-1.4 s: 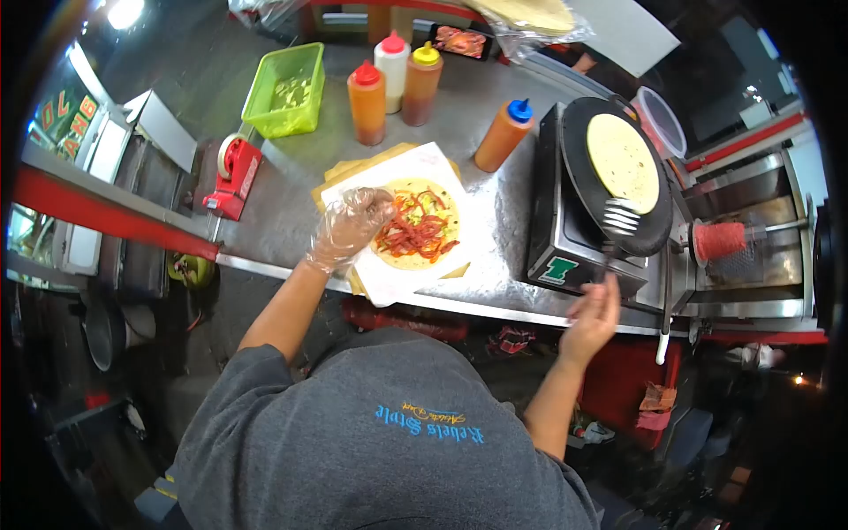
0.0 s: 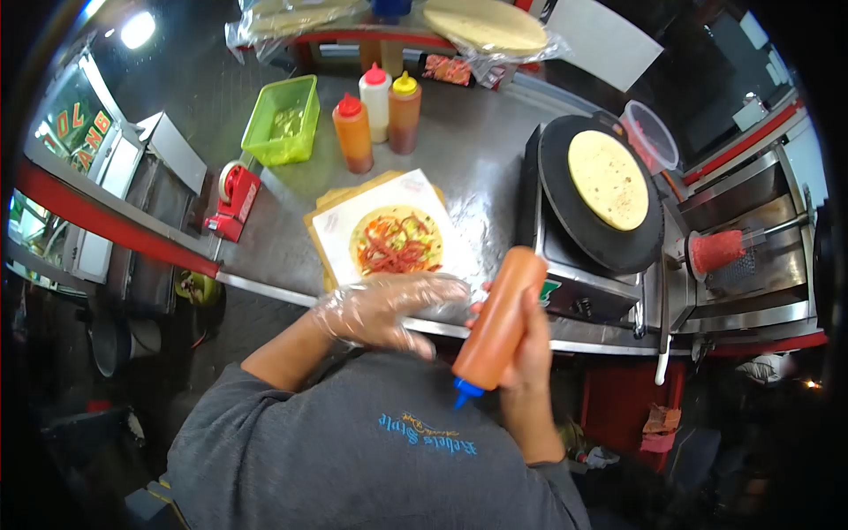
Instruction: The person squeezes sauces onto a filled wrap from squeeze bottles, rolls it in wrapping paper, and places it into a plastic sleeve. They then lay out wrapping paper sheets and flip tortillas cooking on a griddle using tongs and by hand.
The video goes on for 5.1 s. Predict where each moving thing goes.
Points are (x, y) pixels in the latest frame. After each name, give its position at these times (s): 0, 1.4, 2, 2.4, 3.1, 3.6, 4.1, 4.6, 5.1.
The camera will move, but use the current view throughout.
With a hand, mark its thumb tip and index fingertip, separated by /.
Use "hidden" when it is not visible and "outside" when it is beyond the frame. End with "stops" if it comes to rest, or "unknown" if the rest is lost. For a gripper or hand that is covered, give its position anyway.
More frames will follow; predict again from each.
orange sauce bottle with blue cap: (501, 322) (601, 371) (608, 369) (644, 374) (514, 231) (506, 216) (455, 201) (476, 207) (502, 233)
left hand: (425, 358)/(462, 293) (455, 385)/(474, 372) (455, 383)/(470, 368) (424, 368)/(439, 352) (326, 346)/(337, 326) (331, 352)/(342, 332) (326, 358)/(337, 337) (311, 354)/(321, 333) (332, 316)/(339, 293)
right hand: (537, 290)/(498, 280) (575, 368)/(607, 371) (586, 366)/(615, 372) (644, 369)/(660, 368) (471, 230)/(501, 210) (456, 218)/(484, 196) (404, 205)/(425, 185) (427, 215)/(447, 192) (462, 235)/(485, 214)

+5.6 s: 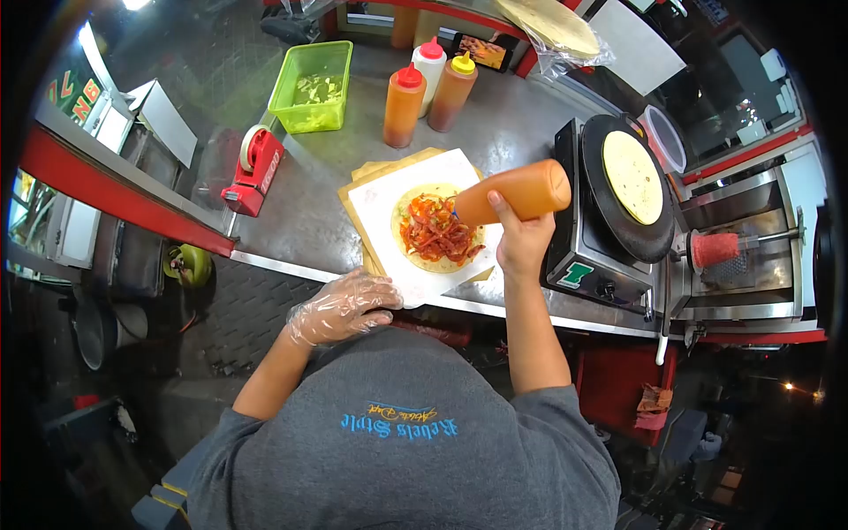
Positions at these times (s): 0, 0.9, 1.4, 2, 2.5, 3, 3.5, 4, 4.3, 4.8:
orange sauce bottle with blue cap: (511, 195) (559, 218) (567, 201) (483, 171) (527, 219) (494, 204) (529, 210) (588, 209) (524, 218) (557, 223)
left hand: (389, 326)/(396, 305) (367, 318)/(371, 302) (386, 318)/(393, 303) (375, 326)/(382, 310) (363, 317)/(367, 304) (399, 322)/(409, 308) (381, 318)/(386, 304) (393, 317)/(399, 302) stops
right hand: (491, 194)/(515, 177) (526, 219)/(556, 194) (532, 197)/(564, 177) (451, 178)/(475, 152) (506, 220)/(530, 198) (466, 209)/(487, 185) (502, 212)/(526, 192) (550, 213)/(577, 181) (494, 220)/(518, 198) (516, 231)/(539, 199)

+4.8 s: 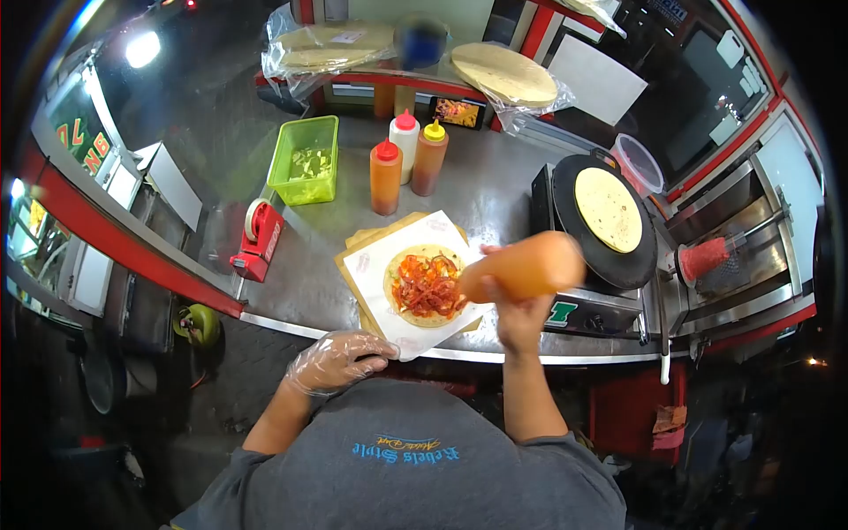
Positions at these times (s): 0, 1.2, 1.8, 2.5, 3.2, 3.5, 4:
orange sauce bottle with blue cap: (521, 269) (479, 270) (522, 271) (483, 272) (535, 272) (514, 255) (531, 260)
left hand: (384, 366)/(391, 353) (392, 370)/(399, 357) (404, 380)/(412, 368) (403, 377)/(410, 365) (401, 377)/(409, 366) (407, 377)/(417, 365) (407, 377)/(417, 366)
right hand: (484, 281)/(503, 250) (455, 275)/(468, 258) (483, 281)/(504, 252) (459, 276)/(477, 256) (492, 275)/(518, 242) (479, 265)/(497, 239) (493, 266)/(513, 239)

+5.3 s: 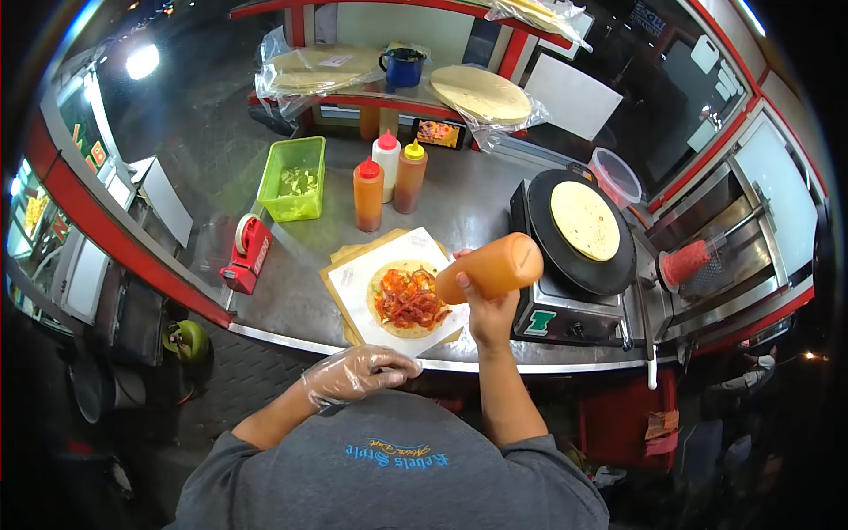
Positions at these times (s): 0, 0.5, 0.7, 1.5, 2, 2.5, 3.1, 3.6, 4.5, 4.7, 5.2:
orange sauce bottle with blue cap: (489, 269) (377, 306) (409, 262) hidden hidden hidden (492, 149) stops
orange sauce bottle with red cap: (367, 196) (367, 196) (367, 196) (367, 196) (367, 196) (367, 196) (367, 196) (416, 178) (370, 159) stops
white sauce bottle with red cap: (386, 163) (386, 163) (386, 163) (386, 163) (386, 163) (386, 163) (386, 163) (386, 163) (386, 163) (414, 162) (410, 189)
left hand: (405, 377)/(414, 372) (354, 262)/(384, 256) (413, 263)/(402, 198) (325, 326)/(314, 313) (321, 323)/(312, 313) (350, 275)/(328, 230) (390, 209)/(401, 189) (424, 171)/(406, 144) (430, 140)/(411, 109) (420, 155)/(410, 121) (426, 199)/(414, 171)
right hand: (455, 277)/(474, 252) (384, 373)/(415, 282) (396, 306)/(424, 256) (488, 152)/(505, 149) (444, 119)/(450, 116) (433, 152)/(421, 163) (480, 319)/(480, 322) (469, 332)/(472, 345) (462, 341)/(467, 351) (462, 340)/(466, 351) (480, 324)/(470, 314)

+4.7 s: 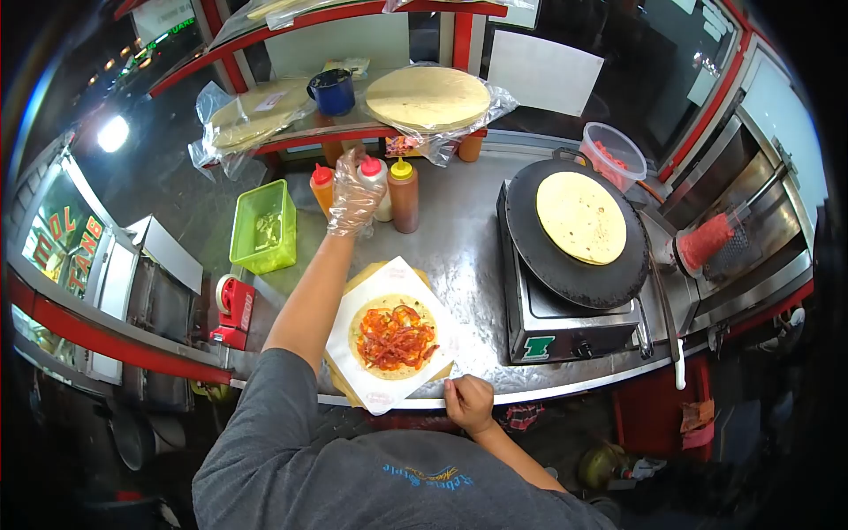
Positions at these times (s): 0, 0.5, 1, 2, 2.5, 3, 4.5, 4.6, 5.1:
white sauce bottle with red cap: (376, 188) (365, 227) (451, 330) (470, 281) (436, 276) (386, 295) (315, 260) (309, 243) (309, 236)
dark red sauce bottle with yellow cap: (403, 196) (403, 196) (403, 196) (403, 196) (403, 196) (403, 196) (403, 196) (403, 196) (361, 268)
left hand: (378, 180)/(357, 147) (379, 239)/(358, 211) (386, 444)/(390, 412) (367, 434)/(373, 419) (358, 432)/(362, 417) (352, 434)/(356, 416) (335, 247)/(305, 231) (328, 231)/(290, 216) (370, 296)/(356, 258)
right hand: (447, 381)/(453, 392) (460, 367)/(452, 352) (450, 335)/(462, 306) (448, 281)/(459, 265) (412, 277)/(425, 260) (362, 297)/(379, 278) (395, 305)/(398, 276) (390, 254)/(418, 221) (362, 274)/(377, 236)

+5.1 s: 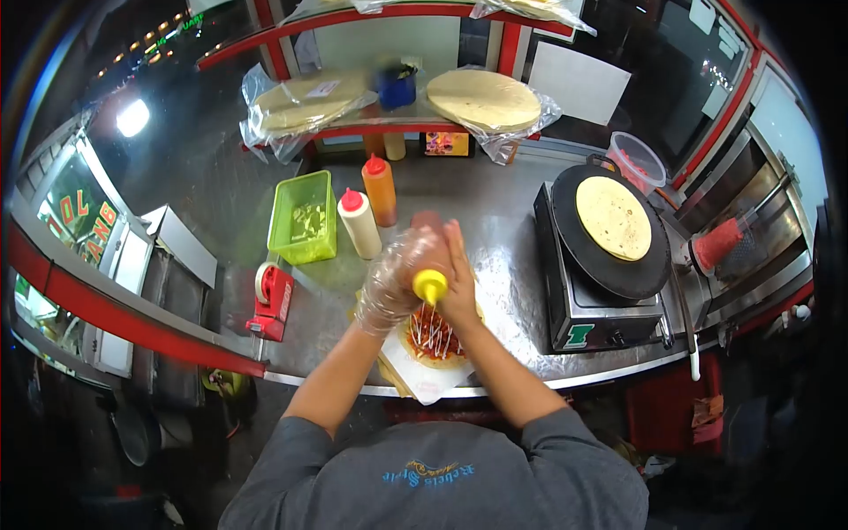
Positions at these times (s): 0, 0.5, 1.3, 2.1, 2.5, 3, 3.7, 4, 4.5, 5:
dark red sauce bottle with yellow cap: (427, 256) (504, 318) (511, 316) (499, 226) stops
metal tongs: hidden hidden (685, 323) (666, 317) (697, 270) (689, 222) (700, 193) (684, 283) (670, 300) (668, 313)
left hand: (440, 281)/(434, 243) (431, 433)/(446, 406) (522, 314)/(516, 289) (523, 278)/(497, 251) (549, 375)/(540, 364) (535, 366)/(528, 363) (530, 371)/(520, 372) (392, 339)/(383, 333) (397, 325)/(389, 329) (415, 338)/(417, 330)
right hand: (429, 261)/(445, 225) (482, 316)/(501, 296) (554, 370)/(555, 347) (654, 315)/(655, 310) (697, 287)/(699, 288) (688, 215)/(694, 234) (707, 211)/(700, 204) (686, 297)/(687, 289) (679, 298)/(688, 286) (463, 292)/(463, 278)

